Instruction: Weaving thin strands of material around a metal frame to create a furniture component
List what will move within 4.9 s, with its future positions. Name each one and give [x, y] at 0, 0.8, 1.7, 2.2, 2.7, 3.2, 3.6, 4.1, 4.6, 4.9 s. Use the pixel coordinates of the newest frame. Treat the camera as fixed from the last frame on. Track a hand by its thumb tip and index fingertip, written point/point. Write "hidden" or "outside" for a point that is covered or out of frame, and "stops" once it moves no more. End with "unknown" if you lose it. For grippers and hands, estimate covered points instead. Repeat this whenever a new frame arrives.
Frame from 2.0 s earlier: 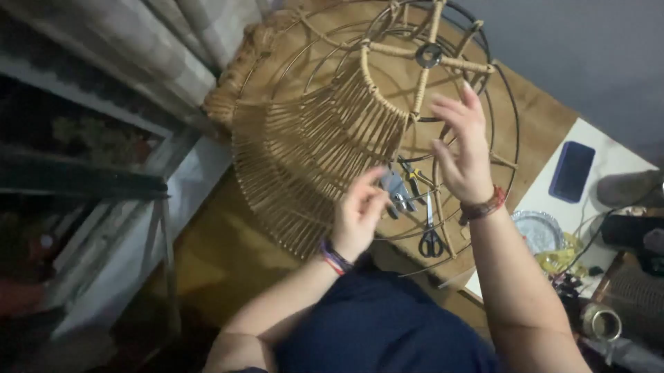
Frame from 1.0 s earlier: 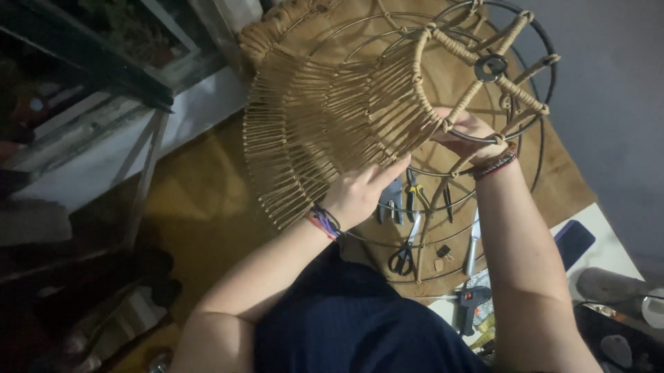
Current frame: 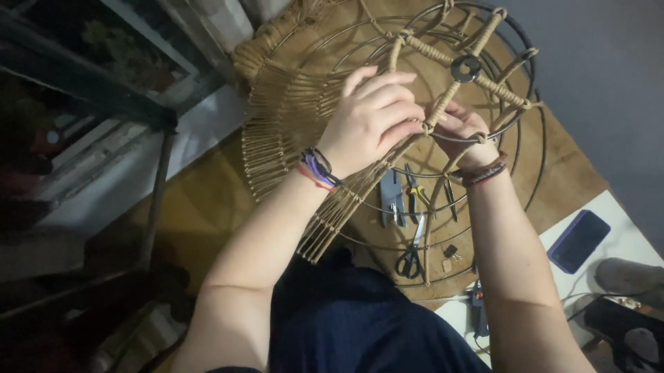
partly woven metal lampshade frame: [394, 130] [402, 117] [394, 130] stops
thin tan weaving strand: [425, 126] [464, 123] [476, 169] [457, 170] [438, 205] [394, 240] [365, 276] [368, 286] [399, 267] [358, 281]
left hand: [423, 124]/[420, 117] [477, 122]/[457, 125] [491, 169]/[453, 184] [417, 229]/[403, 222] [391, 286]/[382, 278] [354, 260]/[362, 262] [356, 309]/[342, 313] [371, 294]/[362, 302] [387, 282]/[413, 248] [409, 204]/[424, 212]
right hand: [435, 116]/[429, 112] [479, 116]/[455, 116] [503, 137]/[487, 128] [486, 184]/[473, 210] [454, 231]/[432, 227] [404, 255]/[386, 262] [388, 275]/[366, 276] [377, 284]/[365, 267] [406, 260]/[392, 265] [358, 285]/[351, 295]

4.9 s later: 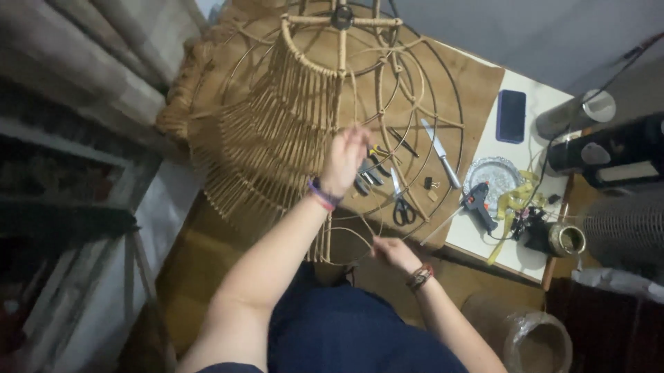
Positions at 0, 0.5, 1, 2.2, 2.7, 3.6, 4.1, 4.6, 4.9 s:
thin tan weaving strand: [368, 228] [386, 212] [374, 216] [365, 199] [370, 206] [377, 208] [363, 224] [381, 215] [383, 217]
left hand: [367, 137]/[381, 137] [381, 190]/[408, 154] [374, 259]/[376, 264] [359, 239]/[359, 239] [352, 140]/[355, 125] [371, 231]/[373, 233] [365, 149]/[374, 169] [374, 237]/[380, 230] [387, 197]/[405, 169]
right hand: [373, 239]/[372, 252] [392, 226]/[382, 237] [397, 227]/[380, 224] [371, 195]/[362, 202] [394, 209]/[387, 204] [390, 206]/[377, 199] [385, 232]/[378, 235] [389, 207]/[379, 210] [389, 222]/[385, 227]

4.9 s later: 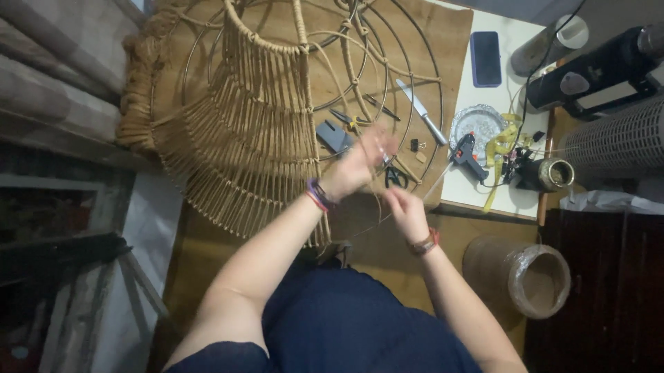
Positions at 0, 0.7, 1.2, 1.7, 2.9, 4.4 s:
partly woven metal lampshade frame: [301, 93] [301, 93] [301, 93] [301, 93] [301, 93] [294, 43]
thin tan weaving strand: [379, 192] [366, 181] [367, 207] [375, 178] [389, 192] [345, 65]
left hand: [380, 172]/[393, 139] [374, 221]/[368, 223] [359, 164]/[366, 171] [380, 222]/[383, 221] [333, 110]/[348, 100] outside
right hand: [384, 194]/[382, 200] [371, 172]/[370, 173] [387, 199]/[381, 196] [382, 171]/[385, 162] [394, 235]/[397, 216] [344, 113]/[342, 115]

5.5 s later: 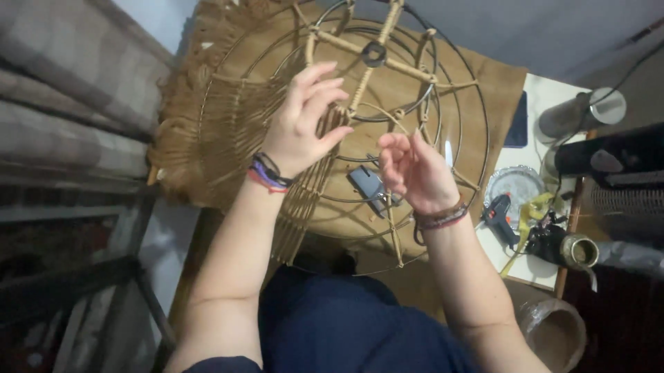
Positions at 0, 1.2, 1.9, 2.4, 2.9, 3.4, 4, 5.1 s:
thin tan weaving strand: [389, 119] [363, 119] [345, 125] [351, 127] [341, 129] [347, 161] [350, 158] [340, 208]
left hand: [350, 121]/[345, 97] [330, 122]/[330, 94] [344, 121]/[364, 130] [344, 138]/[355, 158] [333, 138]/[343, 157] [335, 171]/[343, 190] [351, 179]/[359, 179] [337, 164]/[352, 171]
right hand: [416, 135]/[379, 140] [377, 141]/[358, 144] [378, 140]/[370, 141] [364, 118]/[361, 113] [363, 120]/[364, 108] [381, 128]/[381, 116] [340, 173]/[348, 171] [375, 218]/[366, 217]

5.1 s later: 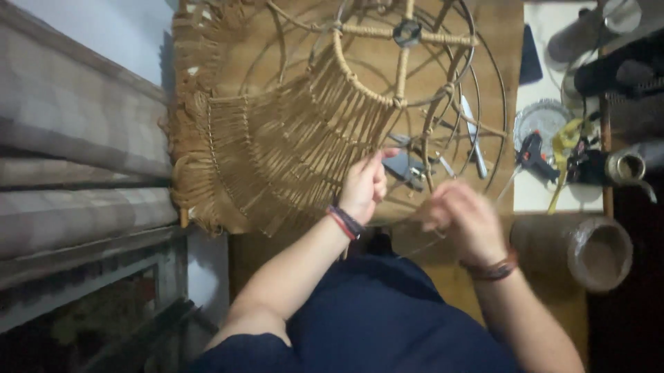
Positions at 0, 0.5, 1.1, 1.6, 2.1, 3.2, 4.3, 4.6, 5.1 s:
thin tan weaving strand: [399, 197] [383, 238] [394, 257] [393, 260] [395, 250] [398, 263] [391, 243] [409, 257] [395, 246]
left hand: [379, 153]/[394, 155] [373, 201]/[384, 225] [382, 228]/[395, 233] [380, 227]/[388, 230] [381, 232]/[382, 233] [396, 237]/[406, 247] [385, 239]/[393, 259] [386, 248]/[375, 244] [385, 241]/[370, 248]
right hand: [448, 198]/[437, 199] [390, 260]/[398, 260] [411, 266]/[408, 273] [430, 253]/[429, 256] [440, 223]/[433, 226] [421, 270]/[414, 273] [419, 273]/[414, 277] [472, 227]/[453, 235] [472, 208]/[443, 208]

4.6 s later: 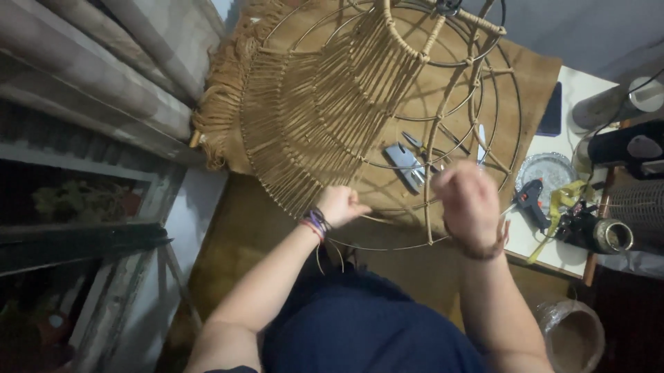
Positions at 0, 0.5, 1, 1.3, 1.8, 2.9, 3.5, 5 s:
thin tan weaving strand: [384, 212] [375, 210] [369, 222] [367, 225] [363, 265] [392, 200] [389, 209] [352, 235]
left hand: [366, 210]/[357, 205] [368, 201]/[352, 206] [370, 201]/[356, 205] [371, 195]/[368, 219] [359, 176]/[363, 189] [371, 171]/[378, 177] [376, 177]/[369, 175] [351, 212]/[350, 236]
right hand: [449, 179]/[430, 187] [455, 163]/[429, 161] [441, 171]/[426, 168] [385, 233]/[387, 232] [411, 260]/[410, 262] [367, 163]/[363, 164] [390, 143]/[386, 146] [368, 264]/[367, 264]

